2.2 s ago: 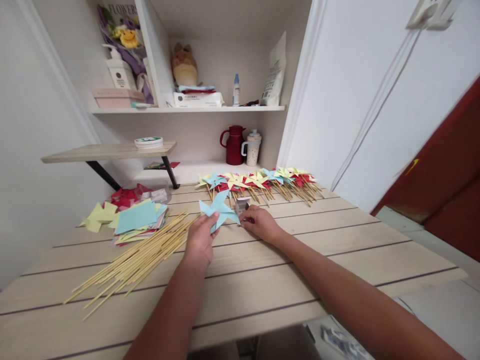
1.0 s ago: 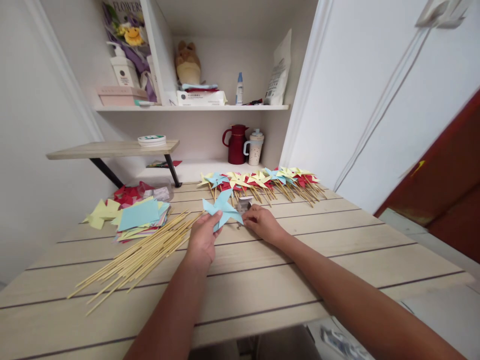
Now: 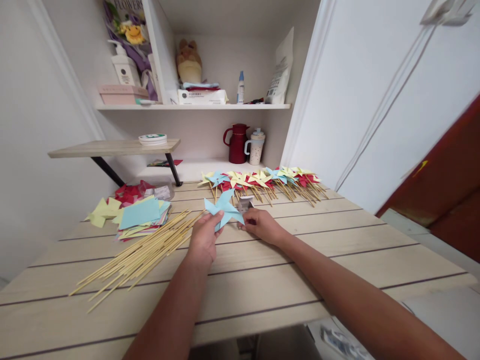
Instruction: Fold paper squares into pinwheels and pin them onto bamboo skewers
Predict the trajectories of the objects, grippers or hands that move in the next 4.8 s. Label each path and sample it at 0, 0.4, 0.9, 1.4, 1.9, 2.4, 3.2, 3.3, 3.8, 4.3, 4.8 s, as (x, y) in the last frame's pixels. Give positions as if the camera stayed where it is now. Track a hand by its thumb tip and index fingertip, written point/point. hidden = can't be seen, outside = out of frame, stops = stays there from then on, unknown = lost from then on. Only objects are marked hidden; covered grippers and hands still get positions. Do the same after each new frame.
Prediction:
light blue paper pinwheel: (224, 209) (224, 209) (224, 209) (224, 209) (224, 209) (222, 209) (232, 206) (234, 207) stops
small metal pin: hidden hidden hidden hidden hidden (250, 210) (241, 215) stops
left hand: (225, 213)/(222, 212) (225, 212)/(222, 212) (225, 212)/(222, 213) (224, 213)/(222, 213) (225, 212)/(222, 213) (226, 212)/(223, 210) (231, 212)/(231, 213) (232, 213)/(233, 215) (236, 214)/(236, 216) (236, 212)/(231, 210) (237, 214)/(233, 214)
right hand: (243, 227)/(242, 229) (242, 229)/(240, 230) (240, 230)/(241, 230) (240, 231)/(240, 229) (240, 230)/(241, 230) (250, 211)/(251, 213) (241, 215)/(243, 219) stops

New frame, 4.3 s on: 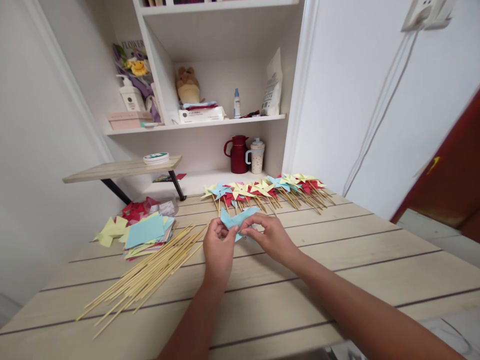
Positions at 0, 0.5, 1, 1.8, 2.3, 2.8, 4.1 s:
right hand: (242, 229)/(242, 234) (243, 229)/(243, 233) (245, 229)/(244, 235) (245, 228)/(241, 207) (244, 227)/(240, 219) (243, 227)/(242, 225) (244, 227)/(243, 232)

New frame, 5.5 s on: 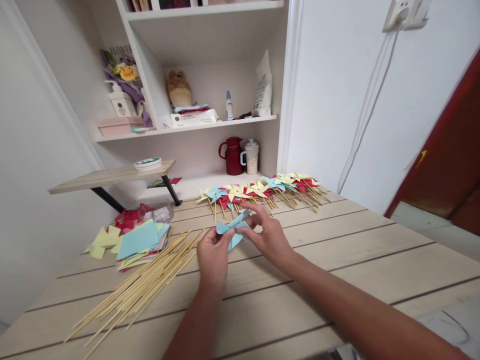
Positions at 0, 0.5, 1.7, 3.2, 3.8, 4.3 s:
right hand: (241, 228)/(241, 210) (241, 225)/(251, 219) (242, 225)/(243, 229) (243, 229)/(248, 232) (242, 230)/(248, 233) (247, 217)/(247, 216)

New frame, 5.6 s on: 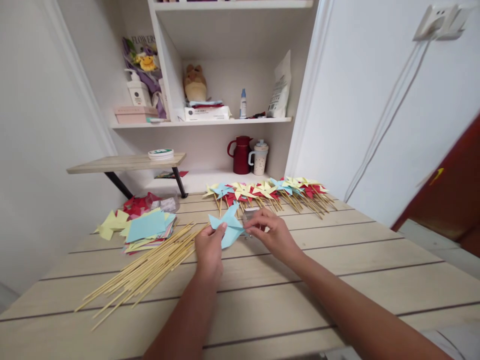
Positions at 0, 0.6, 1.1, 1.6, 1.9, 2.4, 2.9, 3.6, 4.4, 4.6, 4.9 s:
light blue paper pinwheel: (227, 224) (236, 227) (241, 234) (243, 231) (242, 234) (247, 226) (244, 227) (240, 223) (245, 228) stops
small metal pin: (245, 227) (242, 237) (244, 230) hidden hidden hidden hidden hidden hidden hidden hidden
left hand: (229, 223)/(227, 224) (238, 228)/(238, 229) (245, 230)/(243, 232) (248, 228)/(246, 227) (247, 230)/(246, 234) (245, 229)/(241, 221) (247, 229)/(246, 231) (242, 228)/(239, 229) (248, 232)/(245, 233) (245, 232)/(242, 231) (243, 231)/(239, 231)
right hand: (247, 228)/(244, 228) (244, 235)/(243, 239) (248, 228)/(247, 231) (247, 226)/(244, 208) (246, 226)/(247, 224) (252, 222)/(255, 224) (248, 224)/(252, 225) (261, 207)/(251, 222) (258, 209)/(250, 213) (265, 203)/(255, 205) (267, 203)/(262, 208)

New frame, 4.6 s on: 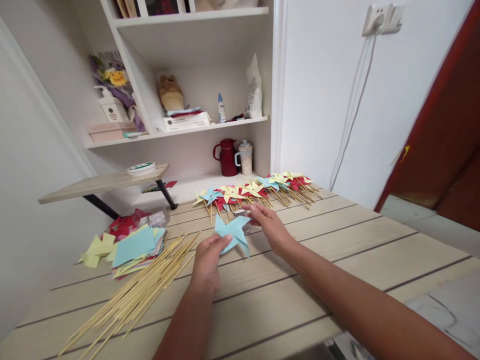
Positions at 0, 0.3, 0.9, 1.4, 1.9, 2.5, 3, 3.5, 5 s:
light blue paper pinwheel: (233, 233) (231, 234) (230, 234) (235, 237) (236, 237) (225, 228) (228, 230) (225, 228) (217, 225)
left hand: (234, 237)/(232, 237) (233, 236)/(229, 237) (232, 236)/(229, 238) (237, 238)/(233, 244) (237, 236)/(235, 238) (225, 231)/(222, 231) (228, 232)/(227, 234) (227, 232)/(224, 233) (218, 229)/(215, 229)
right hand: (249, 205)/(242, 208) (251, 205)/(249, 210) (246, 210)/(244, 205) (235, 235)/(234, 232) (236, 232)/(238, 232) (237, 222)/(241, 235) (235, 230)/(241, 237) (237, 224)/(239, 231) (257, 218)/(255, 216)

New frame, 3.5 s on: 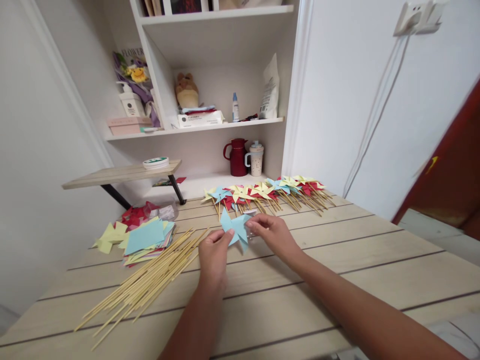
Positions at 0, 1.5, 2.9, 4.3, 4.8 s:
left hand: (237, 230)/(234, 231) (228, 227)/(224, 227) (229, 230)/(226, 232) (232, 233)/(228, 234) (233, 233)/(229, 234)
right hand: (248, 224)/(248, 230) (266, 219)/(264, 218) (262, 249)/(263, 249) (258, 242)/(260, 243) (258, 238)/(258, 239)

